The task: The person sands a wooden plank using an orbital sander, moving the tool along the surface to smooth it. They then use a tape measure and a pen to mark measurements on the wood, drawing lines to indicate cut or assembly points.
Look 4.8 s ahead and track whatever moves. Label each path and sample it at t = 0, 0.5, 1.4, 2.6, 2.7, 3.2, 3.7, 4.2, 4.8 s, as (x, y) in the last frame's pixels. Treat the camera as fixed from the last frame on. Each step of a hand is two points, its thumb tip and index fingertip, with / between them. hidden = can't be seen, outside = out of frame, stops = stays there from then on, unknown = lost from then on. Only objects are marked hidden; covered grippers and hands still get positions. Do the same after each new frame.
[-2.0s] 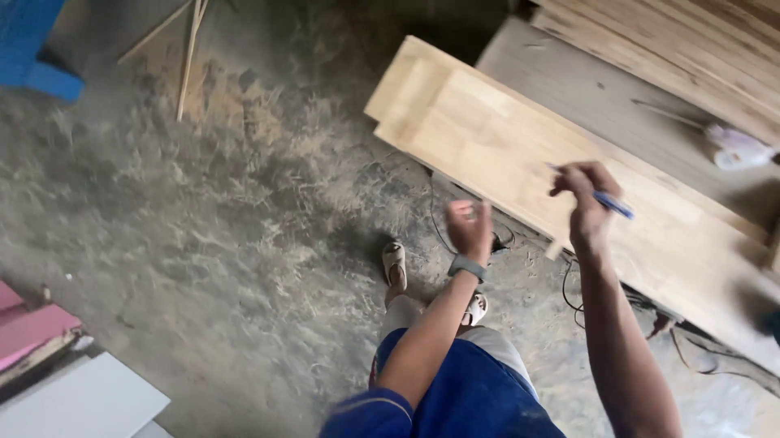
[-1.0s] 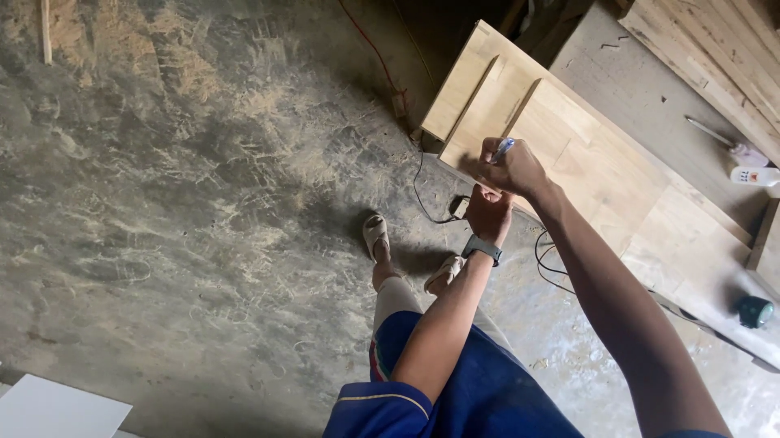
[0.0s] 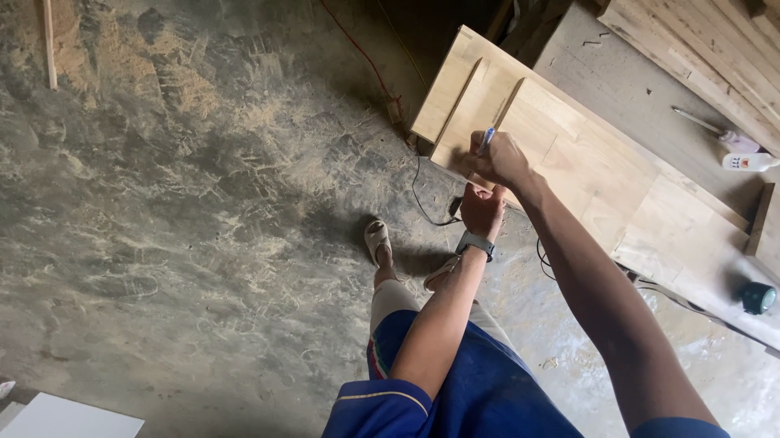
blue and white pen: (486, 140) (484, 142) (623, 293) (701, 286) (729, 298) (774, 310) outside outside outside
teal tape measure: (758, 298) (758, 298) (758, 298) (758, 298) (758, 298) (762, 297) outside outside outside
small wooden strip: (622, 270) (622, 270) (622, 270) (697, 258) (688, 262) stops
left hand: (501, 184)/(487, 187) (502, 186)/(486, 185) (503, 177)/(485, 190) (593, 258)/(601, 235) (596, 258)/(602, 233) (677, 263)/(683, 246) (720, 242)/(705, 227) (730, 241)/(708, 228) outside
right hand: (463, 164)/(473, 159) (463, 164)/(470, 159) (645, 260)/(635, 256) (715, 276)/(717, 273) (731, 286)/(750, 284) (756, 309)/outside outside outside outside

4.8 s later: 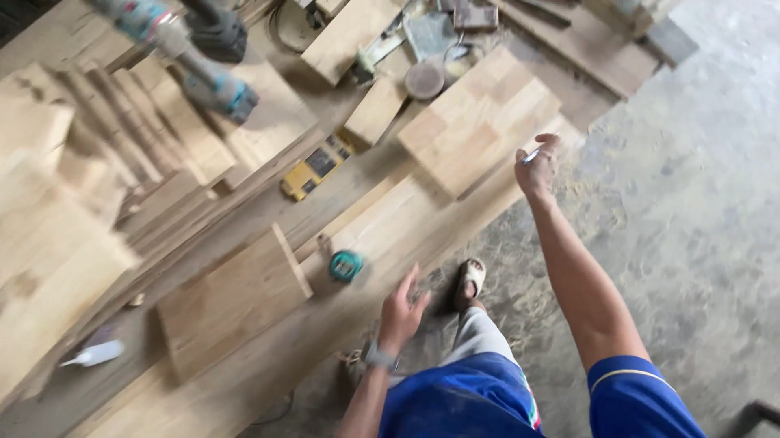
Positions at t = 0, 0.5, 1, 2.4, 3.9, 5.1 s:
blue and white pen: (533, 155) (563, 113) (581, 124) (565, 154) (620, 112) (448, 196)
short light patchwork wood board: (479, 122) (471, 125) (485, 143) (483, 152) (491, 149) (504, 151)
left hand: (429, 292)/(417, 264) (455, 202)/(439, 182) (487, 225)/(465, 195) (472, 232)/(455, 213) (472, 223)/(462, 211) (511, 200)/(500, 185)
right hand: (519, 148)/(541, 135) (561, 121)/(552, 104) (579, 136)/(568, 113) (559, 159)/(559, 138) (596, 117)/(605, 90) (461, 214)/(460, 209)

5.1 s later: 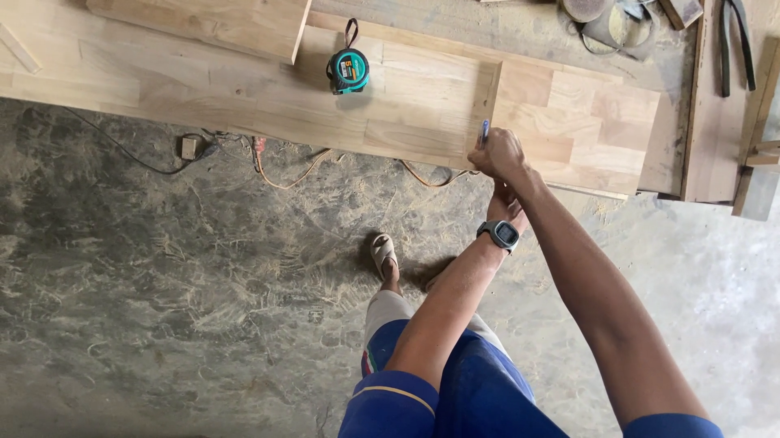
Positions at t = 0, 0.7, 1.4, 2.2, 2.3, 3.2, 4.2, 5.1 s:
blue and white pen: (484, 133) (477, 130) (564, 178) (544, 191) (545, 192) (536, 188) (531, 188) (485, 148)
small wooden strip: (17, 47) (17, 47) (17, 47) (17, 47) (17, 47) hidden (464, 195) (475, 194)
left hand: (521, 192)/(528, 172) (516, 192)/(525, 176) (423, 150)/(419, 127) (334, 127)/(310, 95) (248, 109)/(247, 108) (233, 159)/(241, 163) (473, 193)/(473, 195) (484, 190)/(482, 196)
right hand: (476, 159)/(479, 154) (471, 155)/(476, 152) (559, 151)/(551, 150) (523, 189)/(545, 169) (526, 186)/(545, 171) (520, 188)/(545, 175) (514, 190)/(549, 173) (468, 171)/(473, 168)

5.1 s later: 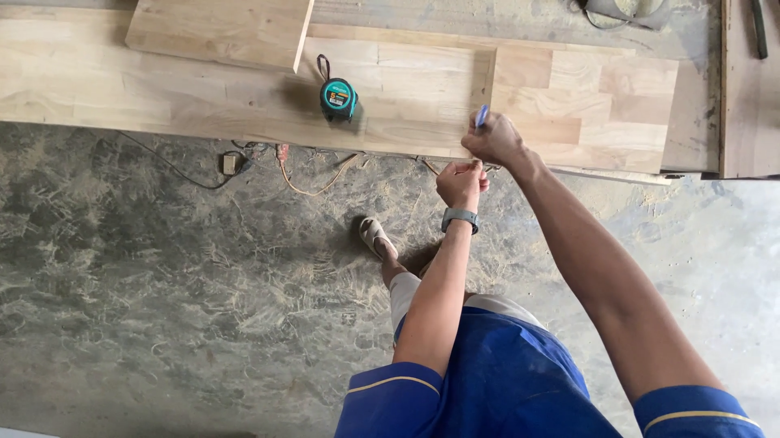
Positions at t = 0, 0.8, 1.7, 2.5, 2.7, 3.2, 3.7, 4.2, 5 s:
blue and white pen: (480, 119) (471, 123) (473, 114) (500, 102) (564, 127) (445, 185) (373, 75) (361, 4) (289, 145)
teal tape measure: (338, 99) (338, 99) (338, 99) (338, 99) (338, 99) (338, 99) (369, 70) (352, 4) (358, 6)
small wooden strip: (470, 165) (472, 164) (484, 158) (469, 157) (360, 148) (141, 130) (83, 62) (79, 59) (71, 53)
short tan wood board: (219, 27) (219, 27) (219, 27) (219, 27) (219, 27) (219, 27) (219, 27) (213, 1) (201, 76)
left hand: (480, 160)/(479, 166) (482, 158)/(479, 166) (481, 155)/(477, 163) (468, 167)/(464, 168) (361, 214)/(365, 210) (138, 136)/(136, 136) (67, 64)/(56, 68) (144, 40)/(142, 37) (154, 126)/(132, 104)
right hand: (464, 144)/(470, 141) (468, 144)/(472, 142) (467, 138)/(473, 136) (470, 122)/(468, 122) (540, 98)/(528, 103) (426, 179)/(440, 158) (356, 81)/(379, 58) (354, 19)/outside (270, 158)/(306, 115)

